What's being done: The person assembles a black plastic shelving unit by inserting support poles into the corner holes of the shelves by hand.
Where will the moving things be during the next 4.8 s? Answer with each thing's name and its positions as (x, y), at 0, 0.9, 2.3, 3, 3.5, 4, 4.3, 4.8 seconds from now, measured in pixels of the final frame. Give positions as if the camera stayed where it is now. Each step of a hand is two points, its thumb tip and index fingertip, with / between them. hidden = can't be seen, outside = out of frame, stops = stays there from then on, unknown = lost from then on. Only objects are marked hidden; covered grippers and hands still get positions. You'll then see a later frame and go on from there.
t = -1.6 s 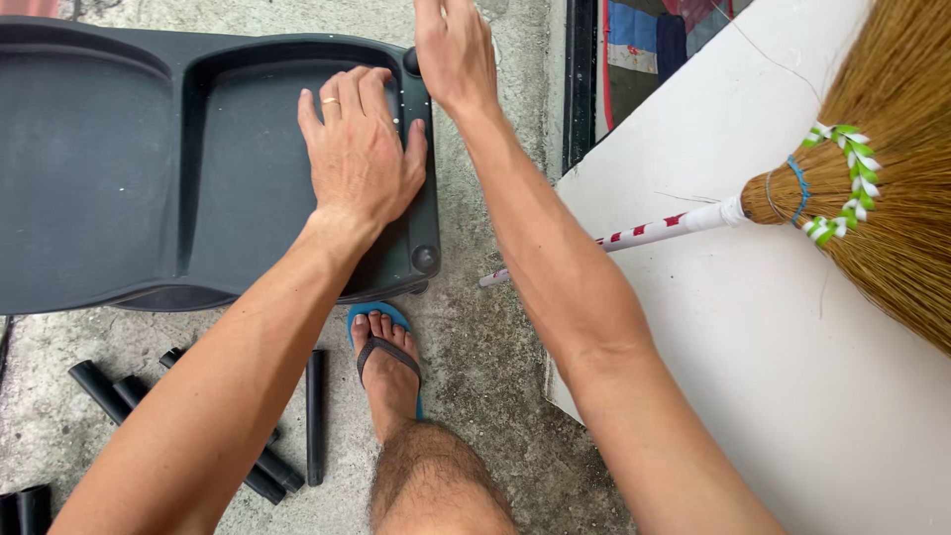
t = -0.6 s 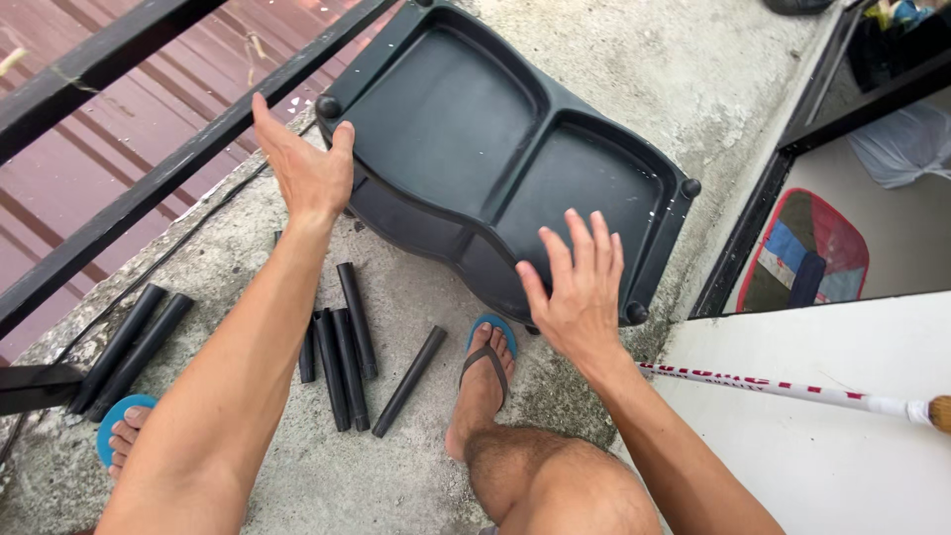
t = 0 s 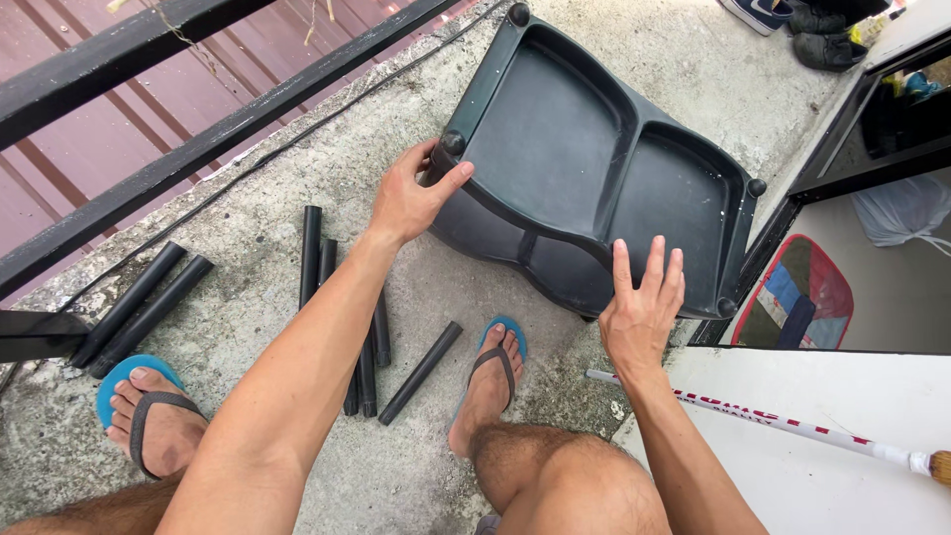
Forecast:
black plastic shelf with capped corners: (612, 175) (621, 194) (623, 175) (750, 133) (659, 224) (794, 410) (784, 403) (816, 374)
left hand: (471, 172)/(440, 144) (469, 214)/(466, 201) (676, 248)/(664, 239) (803, 224)/(800, 226) (619, 340)/(609, 328) (633, 463)/(687, 407) (649, 443)/(661, 403) (642, 392)/(651, 348)
right hand: (625, 290)/(619, 242) (528, 211)/(494, 210) (698, 272)/(702, 263) (693, 275)/(713, 285) (668, 432)/(779, 389) (725, 437)/(758, 438) (734, 439)/(763, 451) (752, 398)/(766, 407)

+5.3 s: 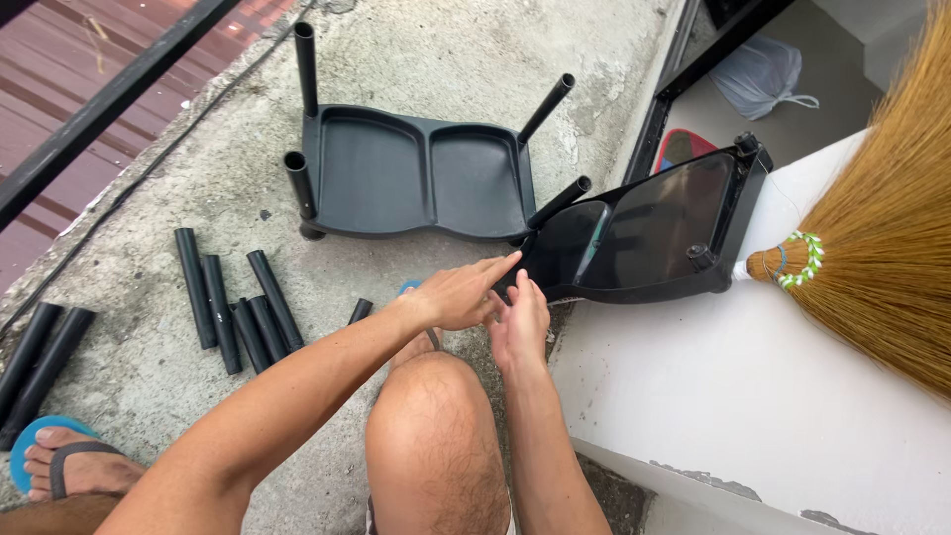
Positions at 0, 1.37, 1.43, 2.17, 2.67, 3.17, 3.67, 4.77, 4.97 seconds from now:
black plastic shelf with corner holes: hidden outside outside hidden (87, 157) (418, 150) (458, 79) (473, 41) (484, 37)
right hand: (533, 277)/(533, 279) outside outside outside (344, 349)/(282, 246) (566, 197)/(538, 186) (593, 121)/(577, 120) (626, 42)/(619, 55) (629, 29)/(623, 43)

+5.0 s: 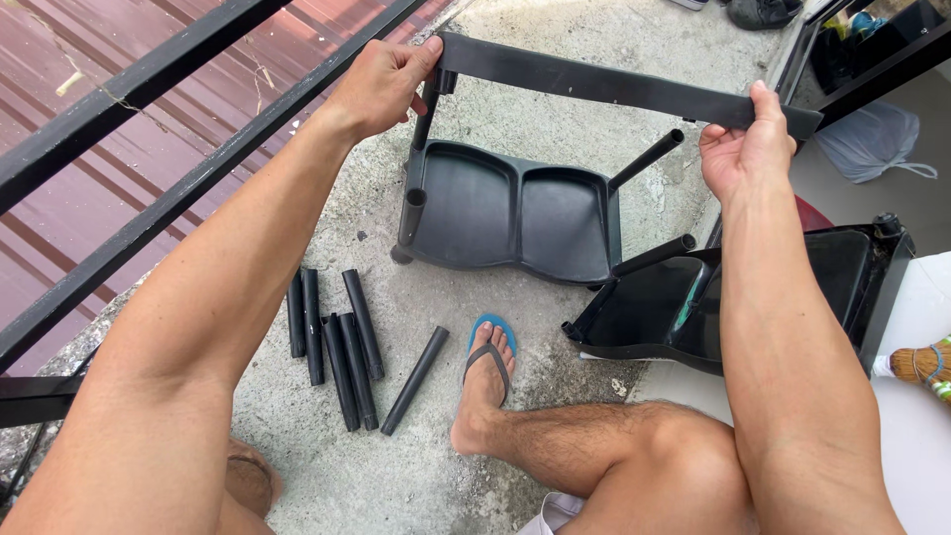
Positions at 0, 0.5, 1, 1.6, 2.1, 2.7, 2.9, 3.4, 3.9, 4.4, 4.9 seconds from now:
black plastic shelf with corner holes: (617, 85) (606, 84) (615, 85) (601, 104) (576, 120) (566, 132) (568, 135) (569, 140) (562, 138) (557, 135) (548, 123)
left hand: (436, 42)/(438, 79) (438, 46)/(439, 73) (425, 55)/(423, 77) (424, 79)/(419, 92) (430, 107)/(412, 142) (423, 141)/(415, 161) (424, 144)/(415, 163) (422, 149)/(411, 160) (414, 147)/(405, 150) (407, 146)/(406, 148) (394, 120)/(390, 121)
right hand: (758, 84)/(747, 96) (769, 86)/(734, 91) (757, 104)/(715, 118) (742, 138)/(709, 144) (684, 208)/(662, 213) (668, 212)/(706, 205) (670, 217)/(693, 211) (672, 219)/(690, 213) (665, 220)/(714, 213) (663, 214)/(725, 197) (643, 223)/(709, 208)

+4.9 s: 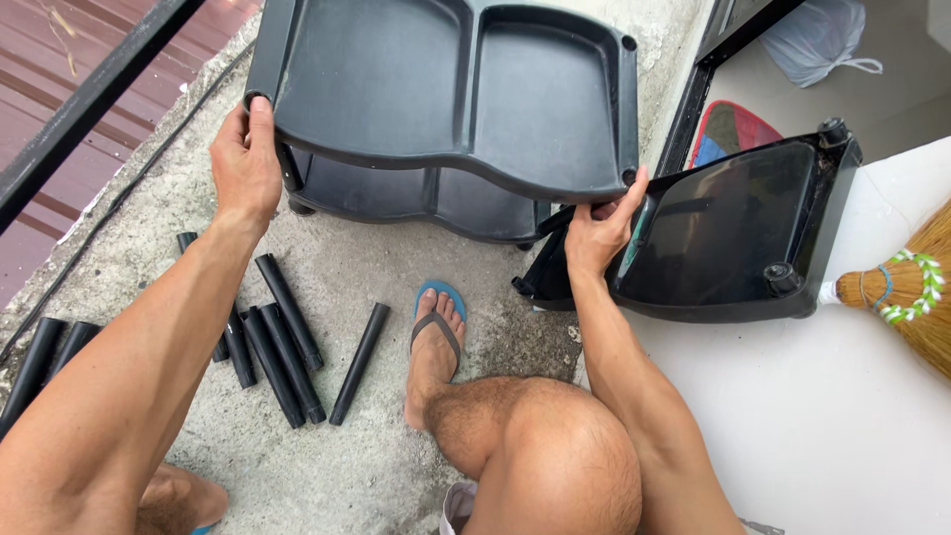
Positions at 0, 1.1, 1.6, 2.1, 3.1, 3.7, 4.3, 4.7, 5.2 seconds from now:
black plastic shelf with corner holes: (458, 89) (423, 85) (411, 101) (411, 96) (412, 85) (459, 114) (411, 97) (436, 108) (451, 158)
left hand: (265, 105)/(266, 105) (569, 212)/(582, 185) (587, 203)/(589, 158) (593, 203)/(593, 160) (331, 131)/(311, 92) (339, 196)/(307, 172) (319, 196)/(279, 173) (334, 189)/(301, 165) (293, 185)/(245, 155)
right hand: (580, 191)/(647, 169) (530, 236)/(537, 221) (570, 129)/(589, 101) (595, 125)/(591, 94) (500, 184)/(526, 140) (340, 145)/(325, 91) outside (242, 82)/(248, 24) (276, 235)/(280, 152)

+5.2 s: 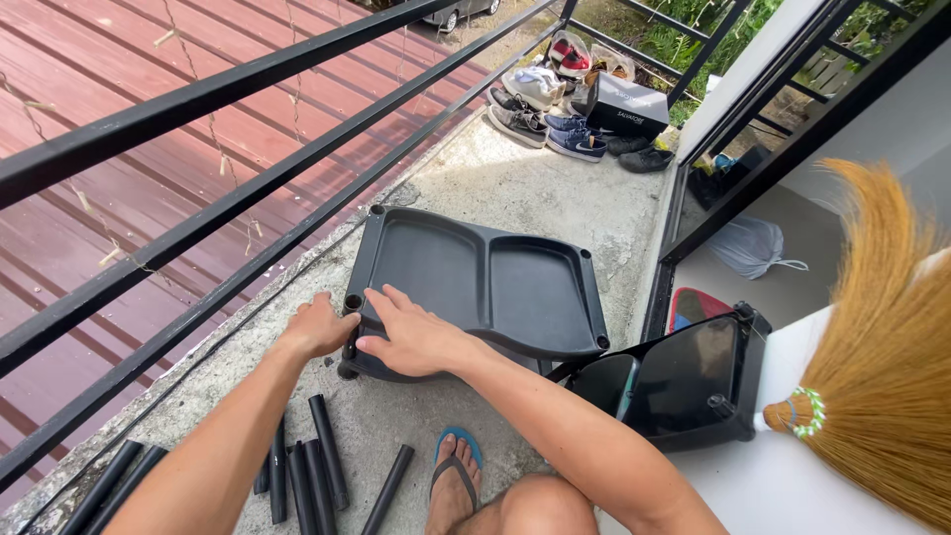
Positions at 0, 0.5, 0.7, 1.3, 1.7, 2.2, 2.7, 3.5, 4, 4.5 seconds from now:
left hand: (356, 316)/(321, 294) (330, 464)/(307, 393) (321, 498)/(310, 411) (308, 492)/(301, 427) (319, 471)/(320, 409) (305, 501)/(297, 435) (304, 500)/(296, 434) (306, 497)/(299, 433) (302, 475)/(292, 433) (255, 483)/(238, 451)
right hand: (362, 347)/(369, 291) (343, 406)/(340, 349) (329, 425)/(332, 386) (291, 407)/(326, 436) (337, 402)/(310, 368) (293, 418)/(300, 394) (286, 427)/(295, 401) (280, 429)/(284, 404) (305, 425)/(279, 405) (240, 452)/(216, 436)

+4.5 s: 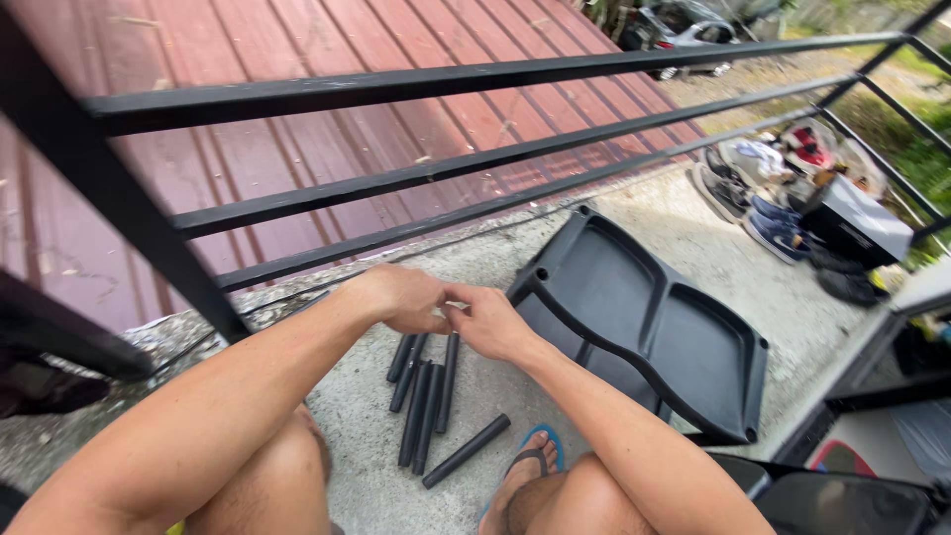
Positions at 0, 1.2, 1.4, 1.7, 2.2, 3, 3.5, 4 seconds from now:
black plastic shelf with corner holes: hidden outside outside outside (243, 311) (109, 275) (146, 260) (142, 263)
pair of black plastic poles: (323, 308) (323, 308) (323, 308) (323, 308) (323, 308) (323, 308) (297, 272) (343, 278)
left hand: (450, 336)/(437, 314) outside outside outside (332, 255)/(267, 210) (233, 232)/(234, 197) (277, 294)/(291, 278) (337, 328)/(348, 266)
right hand: (447, 312)/(433, 295) (46, 521)/(20, 455) (10, 533)/outside (115, 411)/(107, 364) (356, 324)/(362, 287) (327, 344)/(315, 324) (312, 302)/(306, 293) (398, 314)/(387, 294)

